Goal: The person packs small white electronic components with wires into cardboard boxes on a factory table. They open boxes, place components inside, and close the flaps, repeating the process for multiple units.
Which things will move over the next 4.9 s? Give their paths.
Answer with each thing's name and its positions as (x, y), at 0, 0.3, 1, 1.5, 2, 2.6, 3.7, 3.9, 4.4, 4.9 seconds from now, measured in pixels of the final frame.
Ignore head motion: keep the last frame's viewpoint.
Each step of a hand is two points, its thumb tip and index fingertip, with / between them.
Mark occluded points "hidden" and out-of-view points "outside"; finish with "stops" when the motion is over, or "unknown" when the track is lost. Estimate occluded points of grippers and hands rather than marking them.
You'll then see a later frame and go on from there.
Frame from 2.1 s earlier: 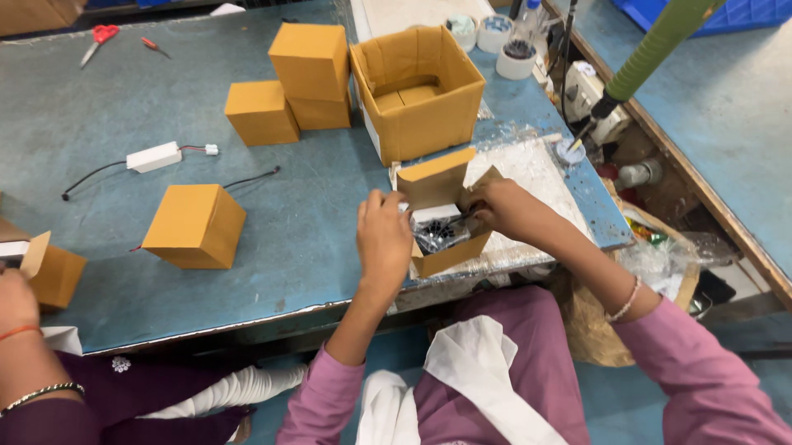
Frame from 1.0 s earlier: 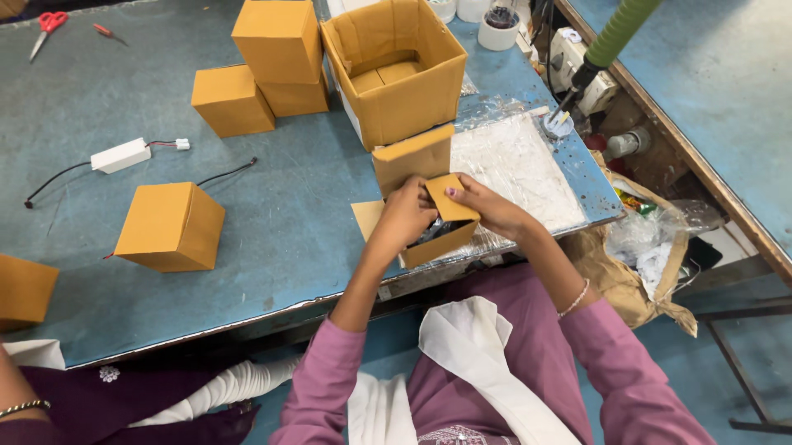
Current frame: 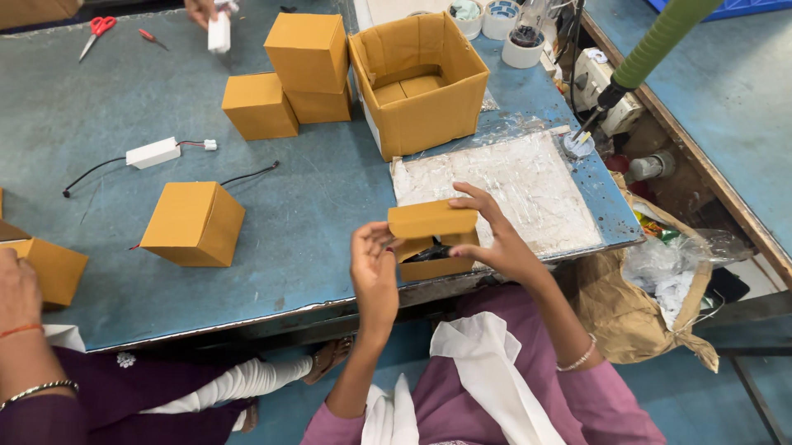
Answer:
small brown cardboard box: (433, 241) (436, 237) (405, 228) (243, 227) stops
small brown cardboard box: (307, 51) (307, 51) (307, 51) (307, 51) (312, 39) (436, 213) (458, 233) (453, 227) stops
left hand: (395, 242)/(387, 216) (407, 261)/(407, 247) (414, 264)/(397, 227) (273, 177)/(236, 150) (351, 40)/outside (423, 253)/(413, 190) (476, 204)/(443, 188) (407, 165)/(399, 141) (449, 222)/(421, 169) (394, 208)/(366, 181)
right hand: (454, 251)/(455, 203) (468, 256)/(458, 232) (468, 230)/(454, 217) (441, 240)/(438, 237) (442, 221)/(442, 222) (479, 206)/(458, 196) (497, 229)/(486, 203) (491, 224)/(486, 196) (503, 205)/(525, 191) (495, 207)/(486, 203)

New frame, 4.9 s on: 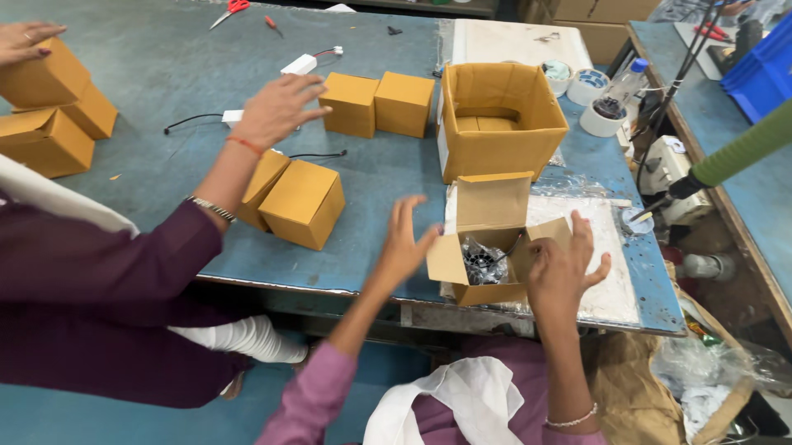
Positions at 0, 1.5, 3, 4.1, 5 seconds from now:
white wired component: hidden (433, 281) (409, 276) stops
left hand: (439, 229)/(422, 197) (497, 234)/(497, 227) (473, 239)/(474, 235) (472, 243)/(472, 238) (478, 239)/(478, 233)
right hand: (536, 257)/(528, 251) (507, 248)/(515, 245) (504, 255)/(497, 243) (491, 253)/(489, 244) (495, 250)/(491, 239)

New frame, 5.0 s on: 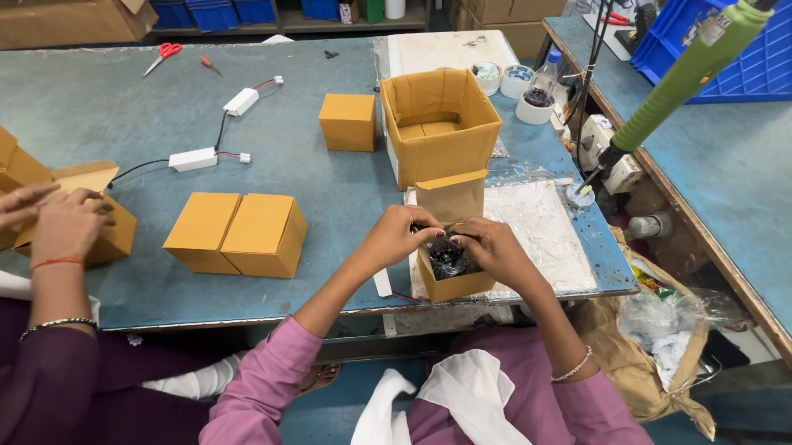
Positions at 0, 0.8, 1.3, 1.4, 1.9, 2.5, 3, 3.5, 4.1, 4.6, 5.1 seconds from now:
small brown cardboard box: (453, 260) (453, 260) (453, 260) (453, 260) (459, 256) (449, 249) (449, 249) (463, 250) (449, 233) stops
white wired component: (382, 282) (384, 281) (386, 281) (389, 278) (372, 239) (482, 221) (487, 215) (508, 216) (494, 222) (478, 217) (477, 229)
left hand: (439, 234)/(438, 229) (439, 234)/(438, 228) (446, 228)/(445, 219) (429, 220)/(420, 194) (382, 257)/(361, 236) (497, 249)/(464, 198) (489, 242)/(483, 220) (456, 240)/(424, 202) (455, 246)/(454, 242) (483, 278)/(495, 259) (494, 263)/(489, 257)
right hand: (456, 241)/(451, 232) (457, 241)/(453, 234) (457, 237)/(453, 218) (464, 244)/(463, 206) (513, 231)/(511, 211) (498, 233)/(496, 216) (497, 245)/(501, 192) (513, 231)/(510, 214) (504, 225)/(505, 209) (494, 221)/(498, 209) (508, 238)/(489, 224)

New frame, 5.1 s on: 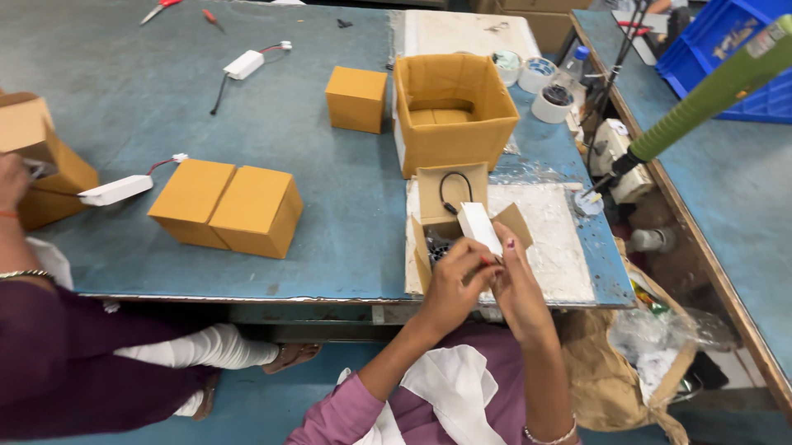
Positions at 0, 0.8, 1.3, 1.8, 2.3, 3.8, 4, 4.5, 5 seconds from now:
large open cardboard box: (453, 112) (453, 112) (459, 107) (478, 84) (516, 12) (496, 123) stops
white wired component: (480, 231) (471, 215) (468, 217) (471, 221) (473, 220) (486, 201) (486, 201) stops
left hand: (493, 270)/(490, 263) (463, 241)/(469, 236) (465, 253)/(470, 248) (465, 255)/(472, 251) (469, 255)/(477, 248) (488, 242)/(489, 232) (488, 242)/(490, 235) (488, 236)/(493, 233) (485, 237)/(482, 232)
right hand: (511, 244)/(492, 227) (523, 214)/(546, 186) (480, 158)/(477, 149) (494, 149)/(491, 143) (524, 112)/(525, 89) (498, 217)/(498, 214) (501, 213)/(499, 214) stops

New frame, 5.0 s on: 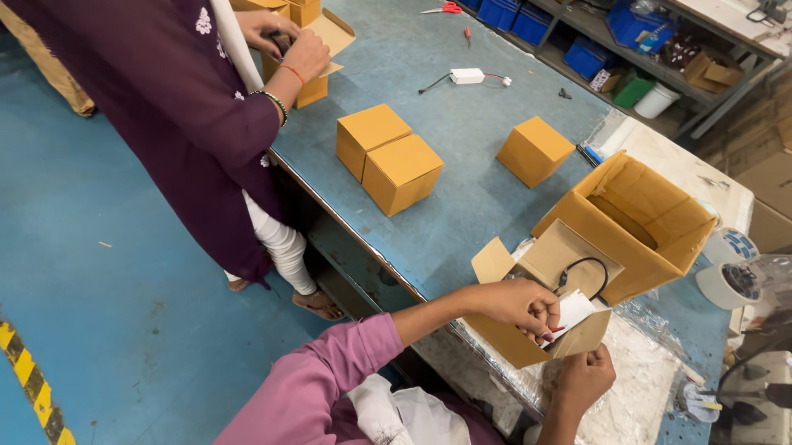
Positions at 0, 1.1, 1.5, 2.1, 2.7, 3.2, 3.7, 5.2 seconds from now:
white wired component: (569, 314) (548, 323) (512, 305) (509, 305) (515, 301) (522, 308) (536, 317) (565, 314)
left hand: (547, 338)/(548, 331) (526, 338)/(525, 335) (490, 321)/(499, 319) (487, 319)/(493, 317) (495, 308)/(503, 303) (503, 319)/(509, 318) (518, 327)/(523, 324) (542, 337)/(549, 330)
right hand: (581, 339)/(575, 339) (583, 349)/(573, 351) (555, 338)/(544, 336) (551, 334)/(542, 334) (553, 336)/(544, 335) (555, 338)/(546, 338) (555, 357)/(558, 342) (584, 347)/(577, 347)

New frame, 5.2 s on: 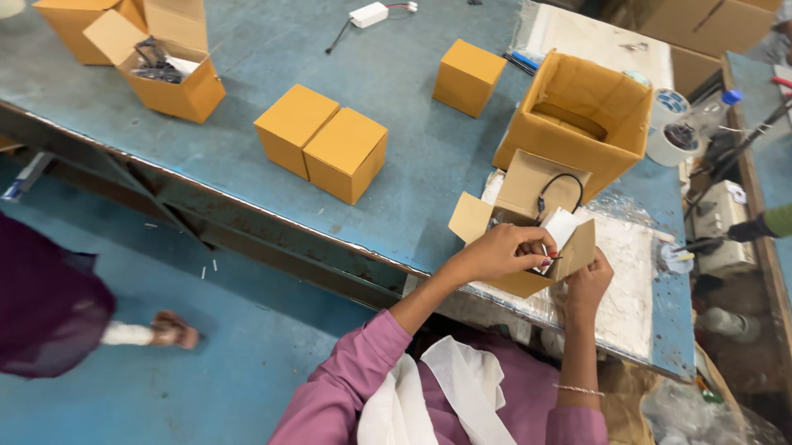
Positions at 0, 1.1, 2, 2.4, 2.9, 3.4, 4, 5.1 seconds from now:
white wired component: (557, 231) (535, 252) stops
white wired component: (368, 15) (370, 12) (365, 18) (393, 143) (396, 185) (413, 192) (426, 184) (418, 138)
left hand: (546, 262)/(549, 253) (383, 29)/(373, 18) outside outside outside/(342, 35) (433, 26)/(406, 54) (458, 40)/(434, 66) (499, 135)/(483, 92)
right hand: (577, 249)/(571, 252) (574, 262)/(571, 254) (594, 260)/(588, 256) (461, 233)/(480, 190) (450, 278)/(416, 295) (429, 291)/(416, 296) (425, 270)/(417, 273) (452, 318)/(448, 320)

